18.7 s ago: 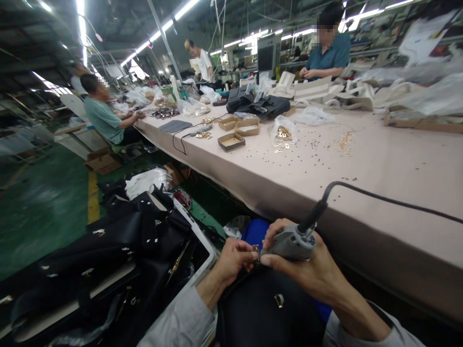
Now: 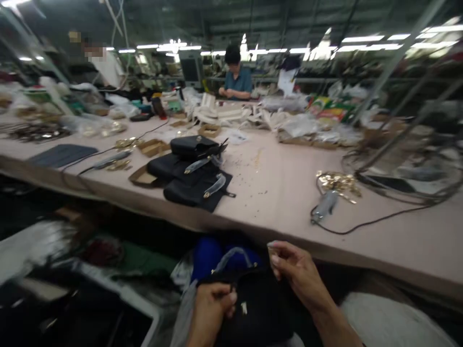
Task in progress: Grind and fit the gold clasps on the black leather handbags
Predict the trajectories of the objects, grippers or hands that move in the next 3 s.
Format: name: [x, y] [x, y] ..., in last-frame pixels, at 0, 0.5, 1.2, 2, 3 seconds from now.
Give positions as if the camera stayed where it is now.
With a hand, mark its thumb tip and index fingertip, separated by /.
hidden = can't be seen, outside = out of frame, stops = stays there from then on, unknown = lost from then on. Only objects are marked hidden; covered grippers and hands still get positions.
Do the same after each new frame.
black leather handbag with wrapped handle: [250, 307] [233, 315] [233, 319] [232, 317] [237, 317]
gold clasp plate: [273, 253] [239, 286] [237, 299] [228, 307] [227, 309]
left hand: [235, 299]/[234, 302] [232, 305]/[235, 301] [232, 310]/[236, 302] [231, 313]/[236, 307] [231, 304]/[229, 312]
right hand: [274, 257]/[270, 246] [238, 283]/[237, 275] [236, 302]/[236, 288] [229, 298]/[227, 296] [229, 304]/[231, 322]

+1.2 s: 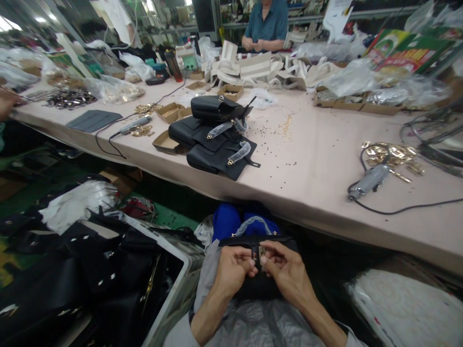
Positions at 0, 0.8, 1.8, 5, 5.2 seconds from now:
gold clasp plate: [262, 255] [253, 260] [252, 262] [251, 271] [251, 268]
right hand: [261, 258]/[260, 247] [254, 254]/[251, 252] [254, 258]/[255, 272] [252, 263]/[255, 278] [249, 267]/[254, 280]

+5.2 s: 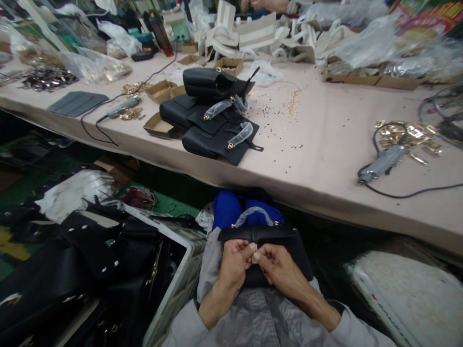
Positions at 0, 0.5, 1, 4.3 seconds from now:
left hand: [259, 244]/[252, 250] [258, 244]/[249, 248] [248, 248]/[247, 249] unknown
right hand: [253, 254]/[258, 266] [254, 255]/[260, 272] [256, 253]/[262, 271] [257, 110]/[256, 113]

